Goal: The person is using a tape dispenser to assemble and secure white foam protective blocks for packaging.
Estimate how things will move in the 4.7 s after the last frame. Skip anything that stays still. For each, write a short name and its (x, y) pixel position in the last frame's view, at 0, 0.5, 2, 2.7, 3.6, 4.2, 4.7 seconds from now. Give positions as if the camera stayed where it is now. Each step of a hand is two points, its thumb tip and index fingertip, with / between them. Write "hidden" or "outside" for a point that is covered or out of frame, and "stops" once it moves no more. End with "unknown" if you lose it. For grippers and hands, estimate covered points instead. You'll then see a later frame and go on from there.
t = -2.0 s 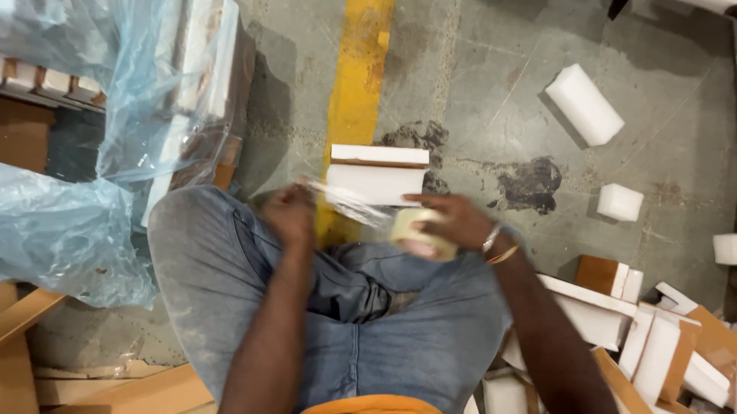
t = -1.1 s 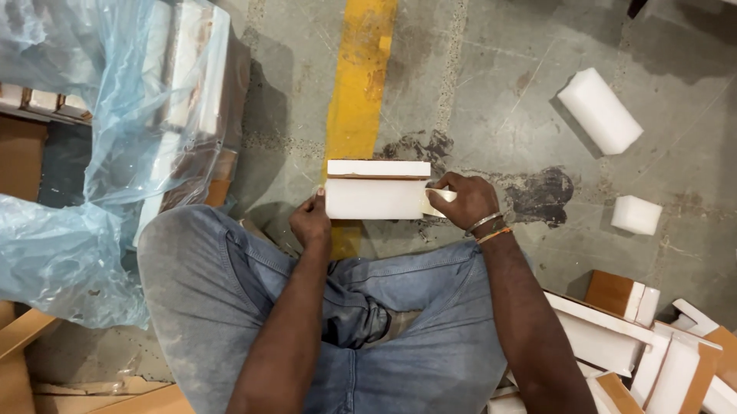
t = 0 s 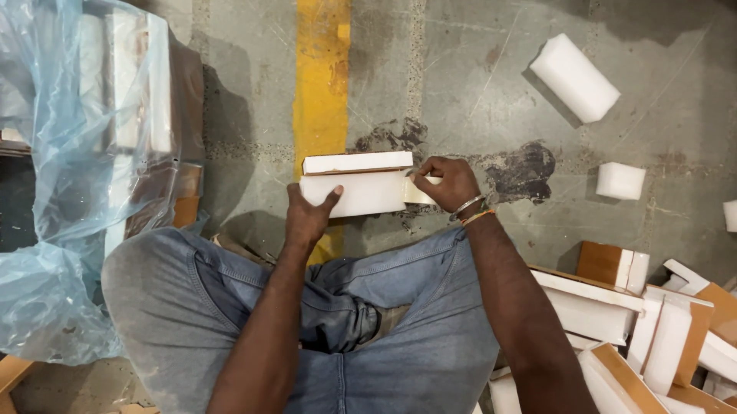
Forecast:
clear tape roll: (423, 190) (443, 211) (429, 264) (339, 279) (364, 303) (390, 263) (331, 209)
foam and cardboard corner assembly: (356, 184) (360, 198) (376, 226) (303, 199) (342, 228) (348, 235) (319, 214)
left hand: (341, 191)/(307, 189) (327, 189)/(327, 184) (330, 239)/(322, 220) (293, 203)/(310, 212) (301, 218)/(332, 213) (367, 268)/(335, 217) (293, 200)/(309, 197)
right hand: (413, 180)/(420, 176) (439, 192)/(445, 192) (443, 205)/(441, 204) (335, 241)/(321, 244) (357, 288)/(351, 286) (372, 242)/(376, 233) (319, 191)/(311, 175)

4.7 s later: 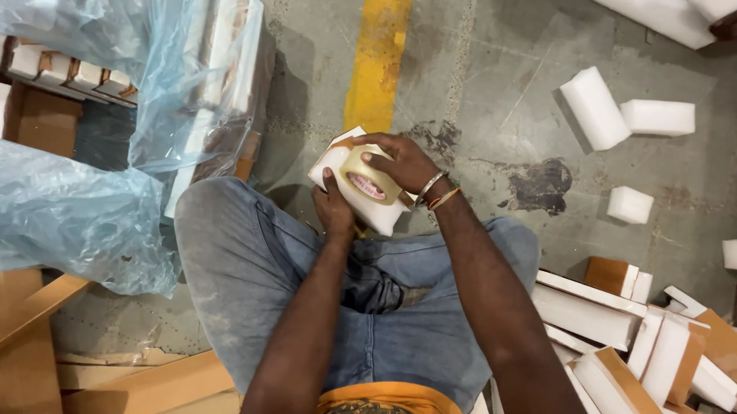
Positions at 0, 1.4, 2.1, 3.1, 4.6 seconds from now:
clear tape roll: (371, 176) (393, 207) (416, 219) (396, 233) (385, 223)
foam and cardboard corner assembly: (355, 184) (338, 162) (341, 174) (336, 163) (683, 377)
left hand: (330, 169)/(342, 172) (382, 193)/(387, 186) (383, 190)/(387, 188) (330, 173)/(286, 155) (547, 167)/(571, 129)
right hand: (363, 157)/(355, 143) (384, 197)/(402, 176) (383, 240)/(392, 240) (410, 203)/(398, 206) (389, 193)/(383, 204)

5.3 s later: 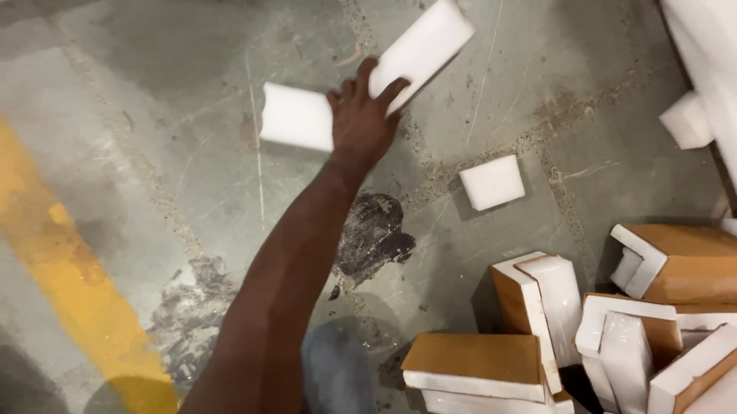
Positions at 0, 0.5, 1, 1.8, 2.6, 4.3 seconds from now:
white foam block: (313, 120) (85, 400) outside (166, 413) stops
white foam block: (419, 52) (131, 349) outside stops
left hand: (400, 118)/(407, 87) (176, 350)/(171, 322) outside outside outside unknown

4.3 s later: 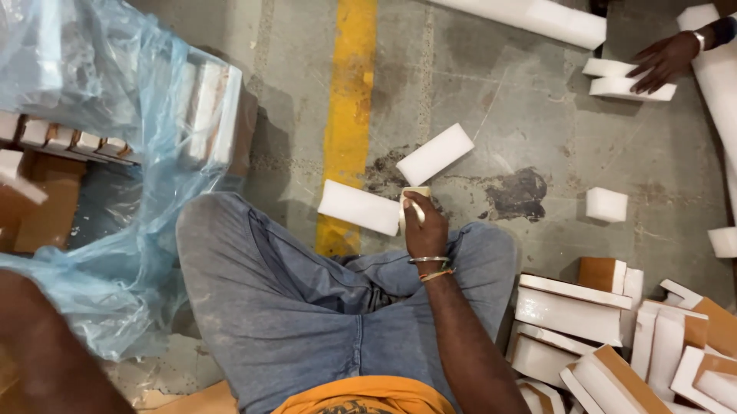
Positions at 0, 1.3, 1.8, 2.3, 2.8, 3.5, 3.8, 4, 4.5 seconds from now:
clear tape roll: (413, 207) (437, 192) (414, 203) (405, 192) (409, 193) (402, 194) (397, 188) (396, 193) (393, 197)
white foam block: (360, 208) (380, 208) (360, 213) (350, 202) (353, 209) (357, 213) (352, 204) (347, 205) (345, 211)
L-shaped foam-lined cardboard corner: hidden (338, 192) (346, 187) (346, 177) (350, 181) (354, 187) (350, 178) (346, 180) (343, 185)
right hand: (401, 204)/(405, 193) (408, 232)/(411, 194) (389, 237)/(392, 198) (380, 220)/(388, 181) (385, 209)/(406, 178) (385, 206)/(400, 180) (380, 200)/(398, 178) (378, 206)/(397, 184) (372, 204)/(391, 188)

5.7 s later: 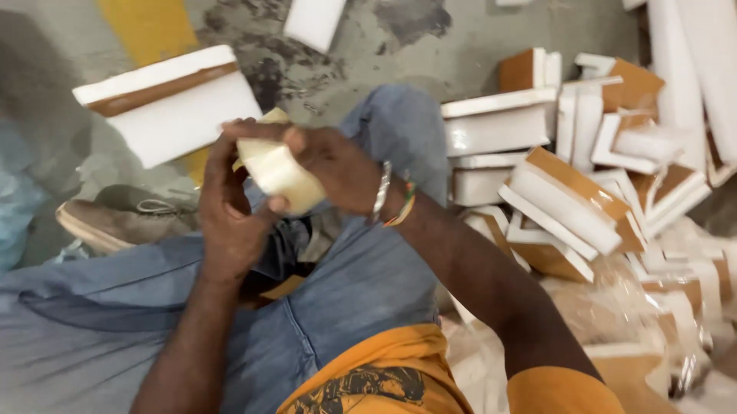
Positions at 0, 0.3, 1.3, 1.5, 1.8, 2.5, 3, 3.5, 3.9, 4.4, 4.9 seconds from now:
clear tape roll: (280, 168) (278, 189) (98, 174) (174, 174) (217, 191) (272, 122) (263, 122) (275, 129) (279, 126) (287, 142) (297, 163)
white foam block: (187, 124) (187, 124) (187, 124) (187, 124) (187, 124) (187, 124) (187, 124) (171, 144) (179, 147) (169, 182) (154, 234)
L-shaped foam-lined cardboard corner: (158, 83) (158, 83) (158, 83) (158, 83) (158, 83) (158, 83) (158, 83) (146, 107) (154, 110) (134, 139) (90, 191)
left hand: (285, 195)/(238, 130) (277, 214)/(261, 184) (40, 168)/(37, 165) (124, 163)/(120, 154) (162, 179)/(169, 177) (75, 180)/(68, 186) (128, 169)/(119, 175) (135, 167)/(133, 175) (140, 166)/(135, 171) (155, 158)/(150, 165) (119, 202)/(120, 182)
right hand: (297, 139)/(247, 129) (279, 217)/(242, 153) (587, 213)/(589, 191) (478, 164)/(482, 137) (217, 214)/(223, 167) (265, 123)/(276, 106) (245, 127)/(261, 109) (243, 132)/(244, 76) (247, 129)/(239, 94) (248, 149)/(232, 103) (267, 150)/(272, 126)

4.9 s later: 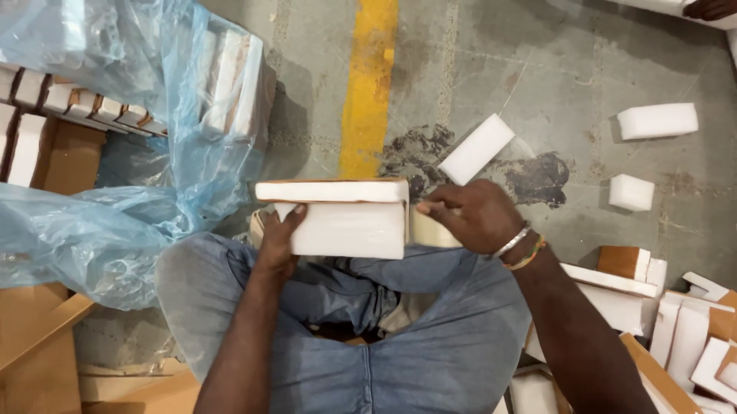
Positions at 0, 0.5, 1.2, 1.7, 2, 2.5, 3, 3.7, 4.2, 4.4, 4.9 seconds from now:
clear tape roll: (435, 225) (424, 219) (408, 211) (351, 197) (339, 265) (333, 264) (349, 238) (386, 206) (373, 212) (377, 214) (408, 213)
white foam block: (343, 230) (354, 241) (326, 187) (272, 172) (238, 173) (291, 200) (331, 220) (333, 181) (302, 173) (310, 175) (320, 186)
L-shaped foam-lined cardboard corner: (334, 192) (357, 198) (355, 165) (303, 167) (278, 173) (278, 183) (304, 191) (324, 152) (301, 145) (310, 146) (323, 157)
left hand: (306, 207)/(306, 197) (317, 217)/(338, 210) (370, 234)/(330, 200) (315, 189)/(302, 190) (277, 181)/(284, 186) (253, 194)/(275, 183) (280, 203)/(310, 195) (350, 221)/(318, 174) (320, 194)/(282, 172) (310, 191)/(282, 181) (295, 196)/(286, 191)
right hand: (422, 209)/(427, 196) (415, 181)/(423, 209) (396, 170)/(396, 155) (358, 161)/(349, 162) (336, 234)/(330, 242) (328, 255)/(323, 257) (336, 230)/(342, 227) (355, 181)/(362, 184) (356, 200)/(355, 203) (365, 205)/(364, 204) (392, 201)/(394, 201)

